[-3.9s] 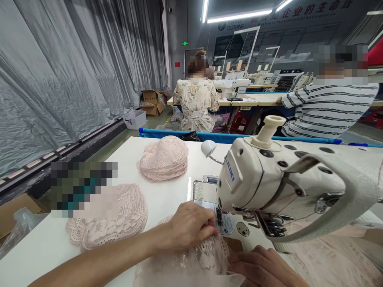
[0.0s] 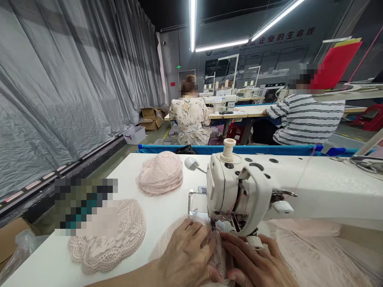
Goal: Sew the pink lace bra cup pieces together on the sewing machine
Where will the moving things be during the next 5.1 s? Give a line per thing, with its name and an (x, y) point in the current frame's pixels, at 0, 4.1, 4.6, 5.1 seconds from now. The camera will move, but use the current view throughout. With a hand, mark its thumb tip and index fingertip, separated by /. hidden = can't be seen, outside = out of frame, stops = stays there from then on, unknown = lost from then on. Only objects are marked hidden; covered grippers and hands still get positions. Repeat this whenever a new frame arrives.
pink lace and mesh bra cup piece: (194, 254) (187, 214) (184, 214) outside
left hand: (228, 274)/(218, 237) (226, 260)/(207, 242) (221, 258)/(205, 239) outside

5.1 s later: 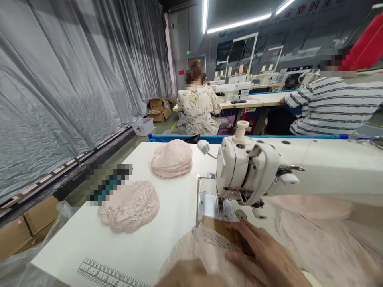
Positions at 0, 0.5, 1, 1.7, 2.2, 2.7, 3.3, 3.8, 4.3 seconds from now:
pink lace and mesh bra cup piece: (200, 257) (213, 265) (222, 245) (218, 232) (221, 220) (222, 220) (220, 220) (220, 221) (219, 217)
left hand: (221, 284)/outside (222, 248)/(209, 252) (218, 224)/(220, 235) (214, 212)/(210, 217) (246, 268)/(227, 239) (225, 229)/(222, 237) (222, 232)/(218, 246) (222, 240)/(216, 251) (223, 227)/(220, 239)
right hand: (233, 245)/(231, 234) (235, 245)/(234, 250) (244, 235)/(235, 228) (233, 231)/(225, 218) (246, 251)/(235, 249) (243, 236)/(235, 239) (245, 249)/(235, 258) (242, 251)/(236, 265) (232, 263)/(230, 232)

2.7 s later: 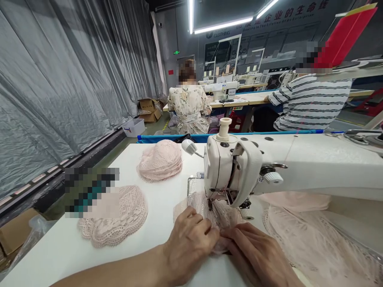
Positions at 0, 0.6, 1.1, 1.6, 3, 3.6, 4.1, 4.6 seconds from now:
pink lace and mesh bra cup piece: (211, 222) (208, 222) (208, 223) (207, 219) (204, 204) (203, 202) (197, 193) (191, 192)
left hand: (214, 231)/(210, 240) (210, 235)/(206, 251) (210, 243)/(205, 256) (211, 229)/(209, 242) (210, 220)/(204, 229) (210, 224)/(202, 233) (214, 225)/(203, 220) (194, 218)/(188, 202)
right hand: (231, 237)/(223, 241) (233, 251)/(224, 261) (231, 253)/(226, 268) (221, 268)/(219, 234) (229, 224)/(227, 219) (227, 234)/(221, 220) (224, 231)/(226, 219) unknown

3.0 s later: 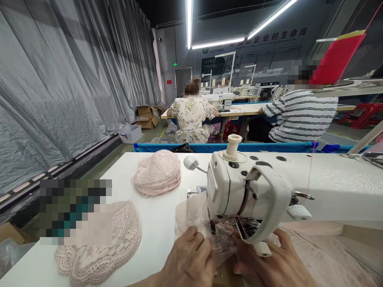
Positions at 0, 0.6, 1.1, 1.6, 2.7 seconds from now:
pink lace and mesh bra cup piece: (206, 227) (205, 224) (198, 213) (191, 211) hidden
left hand: (214, 249)/(208, 260) (214, 253)/(205, 265) (218, 255)/(206, 247) (195, 245)/(188, 224) unknown
right hand: (238, 256)/(234, 246) (235, 269)/(227, 249) (232, 266)/(233, 247) unknown

